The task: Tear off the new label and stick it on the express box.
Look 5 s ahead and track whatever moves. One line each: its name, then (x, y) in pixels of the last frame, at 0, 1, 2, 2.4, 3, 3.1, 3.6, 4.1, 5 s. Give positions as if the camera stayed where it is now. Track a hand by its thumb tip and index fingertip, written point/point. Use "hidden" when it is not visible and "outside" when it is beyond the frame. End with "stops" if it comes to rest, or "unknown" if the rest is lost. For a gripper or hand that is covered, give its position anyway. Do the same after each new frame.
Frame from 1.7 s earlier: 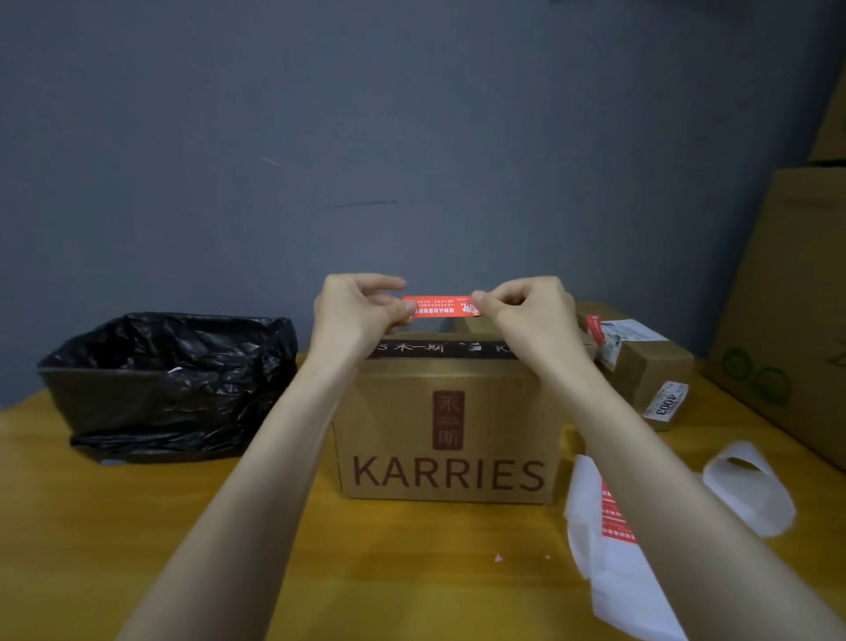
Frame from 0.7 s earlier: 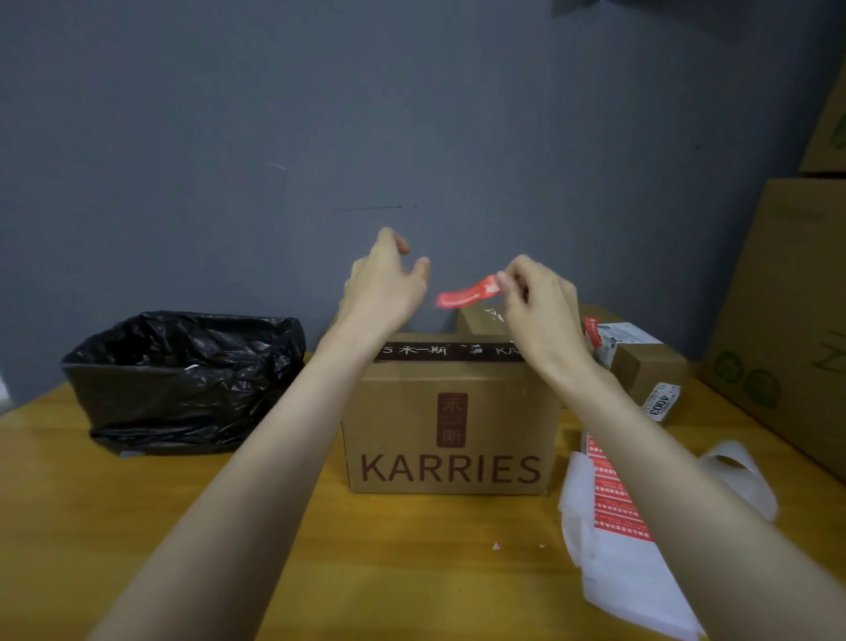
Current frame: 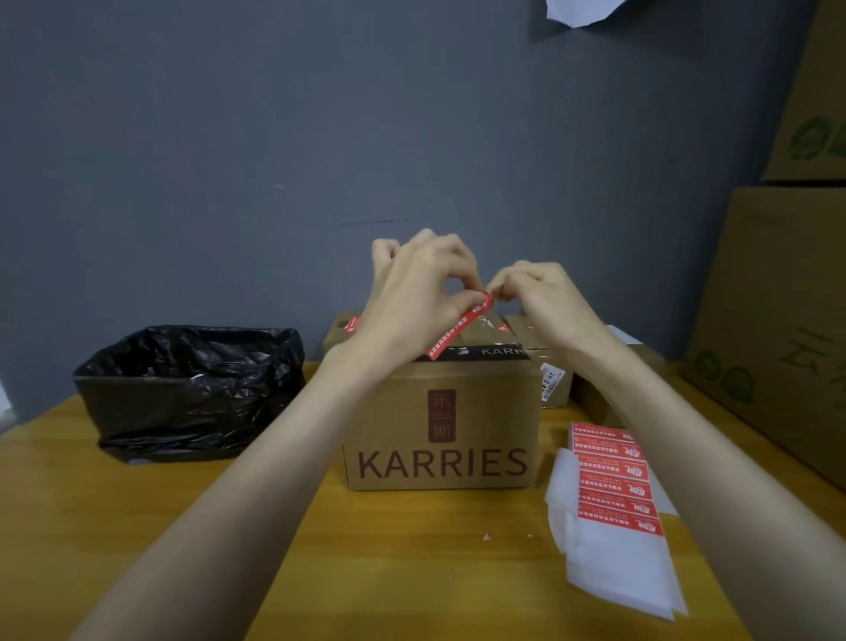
red sticker label: (461, 325) (451, 298) (437, 314) (441, 315) (435, 340) (433, 343) (433, 352) stops
left hand: (490, 290)/(481, 302) (389, 285)/(398, 276) (411, 300)/(410, 306) (416, 305)/(413, 310) (408, 328)/(401, 334) (408, 330)/(396, 332) (411, 341)/(396, 346) (408, 346)/(395, 354) (402, 358)/(398, 360)
right hand: (503, 278)/(481, 300) (462, 301)/(465, 311) (465, 314)/(468, 322) (466, 320)/(471, 319) (460, 327)/(478, 310) (460, 333)/(477, 315) (466, 341)/(474, 314) (462, 341)/(470, 315) (467, 351)/(468, 341)

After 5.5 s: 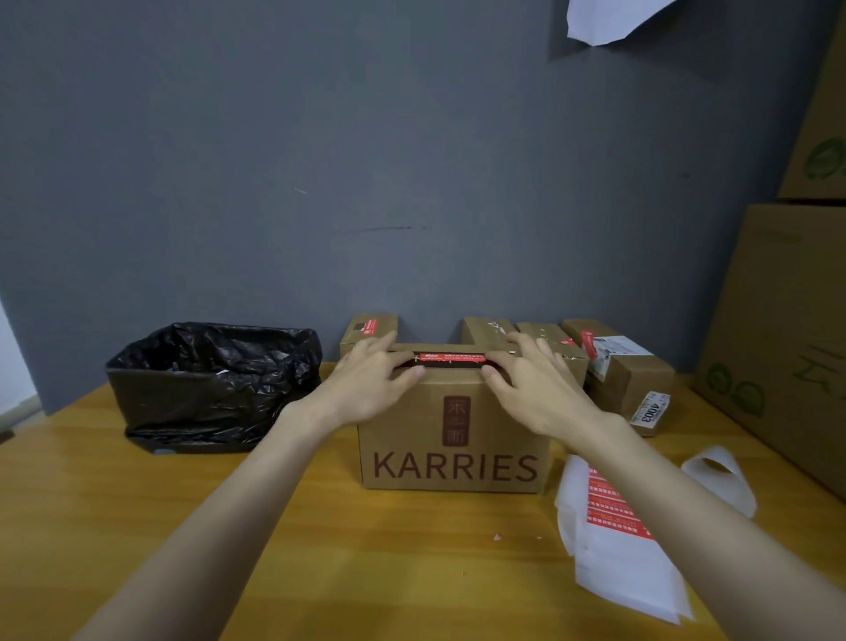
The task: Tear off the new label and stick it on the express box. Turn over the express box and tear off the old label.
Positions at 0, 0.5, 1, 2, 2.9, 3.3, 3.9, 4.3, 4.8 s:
KARRIES cardboard box: (455, 420) (454, 433) (401, 434) (428, 374) (427, 355) (418, 344) (429, 351) stops
small cardboard box with white shipping label: (488, 333) (488, 333) (488, 333) (488, 333) (488, 333) (488, 333) (524, 328) (524, 323) (519, 320)
left hand: (421, 363)/(414, 345) (397, 445)/(388, 370) (368, 428)/(322, 355) (444, 399)/(400, 336) (414, 370)/(405, 317) (451, 381)/(464, 328) (512, 370)/(483, 341) (512, 369)/(471, 341) (503, 369)/(493, 344)
right hand: (485, 359)/(485, 347) (528, 368)/(525, 353) (488, 348)/(485, 352) (445, 372)/(442, 338) (444, 354)/(444, 317) (515, 366)/(517, 326) (528, 372)/(513, 343) (526, 358)/(514, 333) (521, 355)/(516, 336)

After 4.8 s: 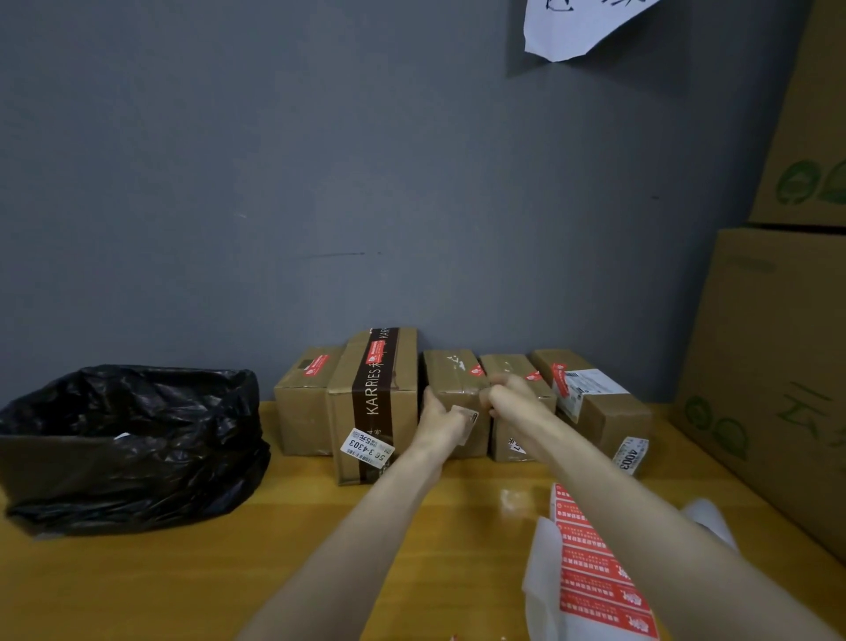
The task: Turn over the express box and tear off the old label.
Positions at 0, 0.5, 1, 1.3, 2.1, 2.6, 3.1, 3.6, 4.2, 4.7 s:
small cardboard box with white shipping label: (457, 397) (461, 406) (476, 476) (447, 512) (416, 533) (411, 541) (411, 543) (409, 542) (409, 548) (385, 520)
worn red sticker label: (477, 371) (477, 371) (477, 371) (477, 371) (477, 371) (445, 482) (446, 476) (448, 477) (445, 483) (441, 474)
left hand: (464, 417)/(454, 386) (475, 412)/(446, 373) (512, 486)/(442, 410) (490, 510)/(399, 426) (403, 516)/(405, 446) (399, 516)/(407, 460) (400, 520)/(408, 462) (398, 520)/(409, 464) (397, 524)/(409, 467) (399, 516)/(381, 390)
right hand: (484, 400)/(479, 378) (487, 399)/(489, 391) (510, 464)/(499, 439) (480, 520)/(469, 461) (404, 454)/(393, 458) (389, 470)/(393, 480) (393, 469)/(394, 479) (394, 470)/(395, 482) (393, 473)/(398, 491) (396, 471)/(391, 473)

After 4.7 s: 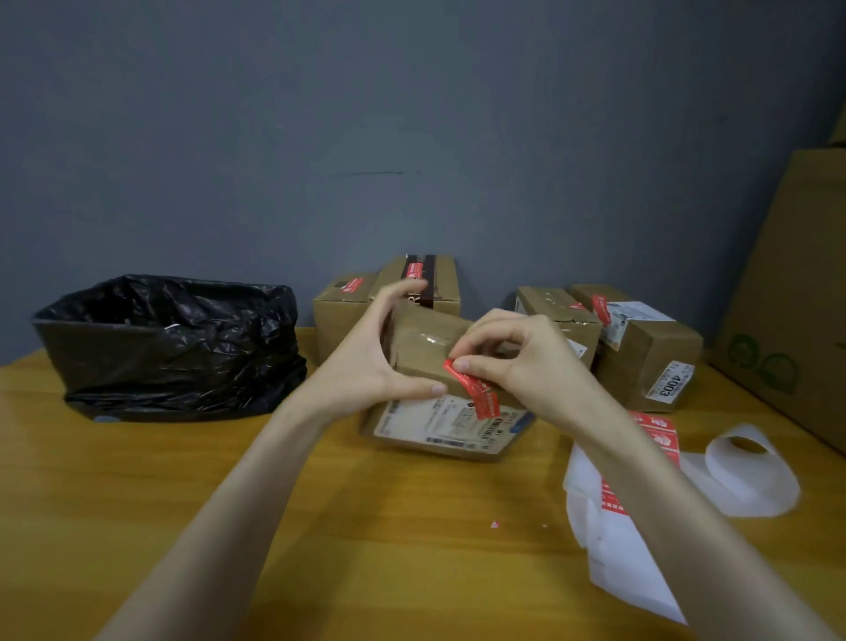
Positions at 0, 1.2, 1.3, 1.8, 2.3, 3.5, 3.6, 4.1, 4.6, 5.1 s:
small cardboard box with white shipping label: (447, 383) (453, 279) (453, 277) (460, 292) (453, 295) (444, 315) (445, 320) (452, 383) (455, 436) (459, 446)
worn red sticker label: (477, 389) (487, 305) (485, 303) (493, 320) (487, 321) (486, 335) (482, 333) (482, 367) (476, 388) (468, 420)
left hand: (453, 393)/(433, 280) (463, 329)/(424, 197) (463, 325)/(423, 191) (482, 339)/(440, 215) (476, 336)/(437, 219) (459, 346)/(428, 237) (453, 348)/(423, 241) (445, 371)/(428, 275) (428, 382)/(429, 320) (427, 410)/(459, 361)
right hand: (447, 358)/(443, 357) (473, 291)/(468, 274) (473, 286)/(466, 281) (491, 291)/(483, 300) (476, 301)/(470, 300) (481, 307)/(480, 315) (482, 302)/(479, 302) (457, 332)/(454, 335) (455, 348)/(456, 351) (449, 385)/(454, 382)

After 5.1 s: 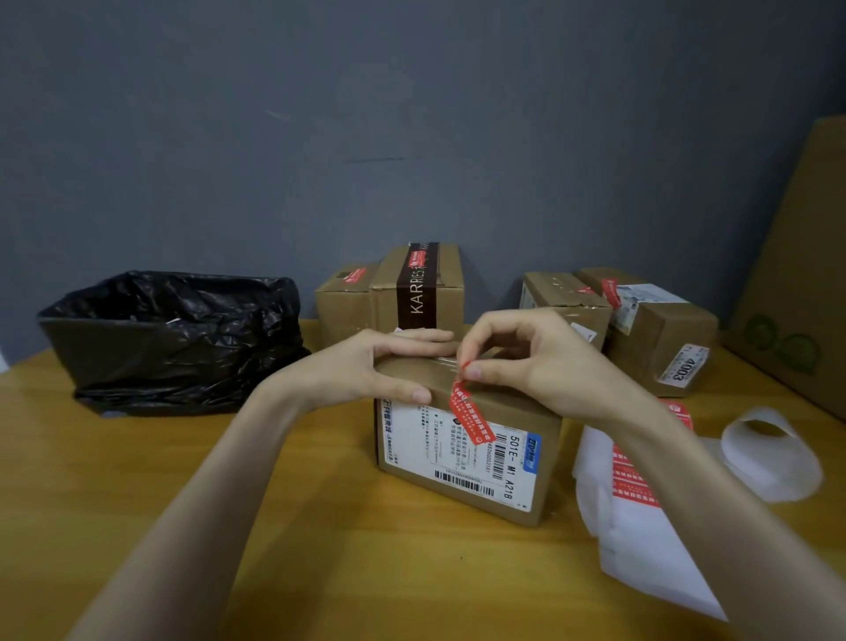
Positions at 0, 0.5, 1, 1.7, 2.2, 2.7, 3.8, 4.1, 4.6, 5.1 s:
small cardboard box with white shipping label: (465, 436) (467, 434) (441, 404) (450, 406) stops
worn red sticker label: (468, 408) (475, 410) (509, 389) (482, 316) (462, 325) (400, 237) (311, 250) (208, 274) hidden hidden
left hand: (431, 400)/(463, 350) (443, 409)/(468, 348) (421, 383)/(430, 334) (480, 336)/(482, 320) (476, 320)/(481, 295) (387, 235)/(411, 236) (287, 224)/(292, 231) (188, 253)/(188, 250) (170, 293)/(187, 277) (342, 288)/(346, 315)
right hand: (453, 374)/(458, 370) (470, 378)/(473, 370) (513, 370)/(529, 361) (499, 289)/(499, 283) (460, 321)/(443, 316) (383, 258)/(396, 249) (320, 265)/(323, 256) (254, 289)/(258, 271) (243, 289)/(233, 282) (431, 260)/(414, 252)

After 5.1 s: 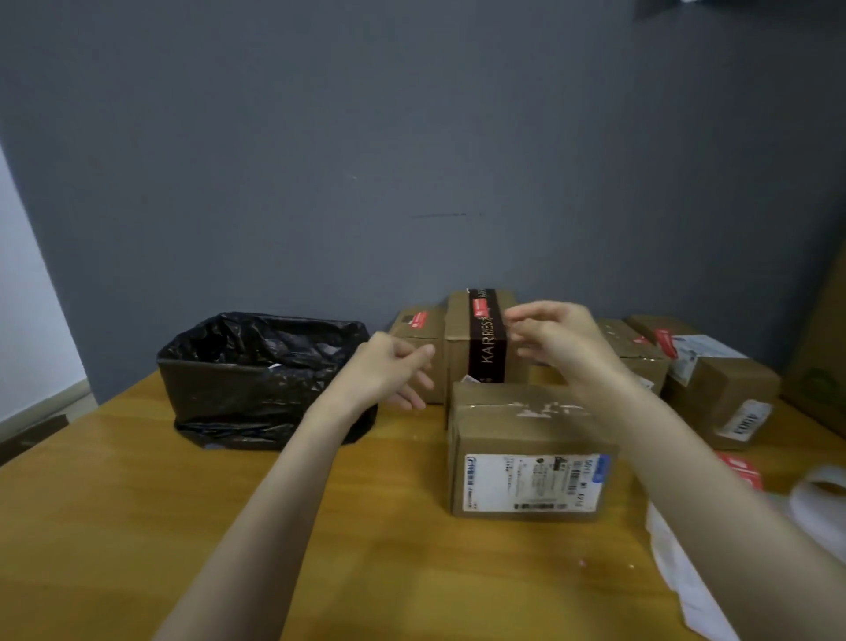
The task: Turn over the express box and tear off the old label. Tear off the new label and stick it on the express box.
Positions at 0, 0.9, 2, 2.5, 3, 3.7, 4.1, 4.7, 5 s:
small cardboard box with white shipping label: (531, 452) (537, 457) (535, 471) stops
white backing strip with red labels: (701, 542) (701, 542) (793, 582) (770, 561) (804, 578) (804, 598) (799, 583) (808, 595) (805, 601)
left hand: (431, 344)/(430, 366) (498, 395)/(473, 406) (743, 577)/(707, 549) (725, 526)/(721, 490) (727, 485)/(727, 480) (718, 490)/(734, 498) (732, 497)/(744, 502) (712, 482)/(724, 492) (727, 487)/(738, 500)
right hand: (513, 322)/(500, 315) (601, 390)/(589, 410) (771, 493)/(783, 495) (735, 539)/(725, 503) (726, 504)/(739, 483) (718, 499)/(756, 489) (724, 483)/(727, 482) (713, 502)/(744, 501) (735, 467)/(703, 484)

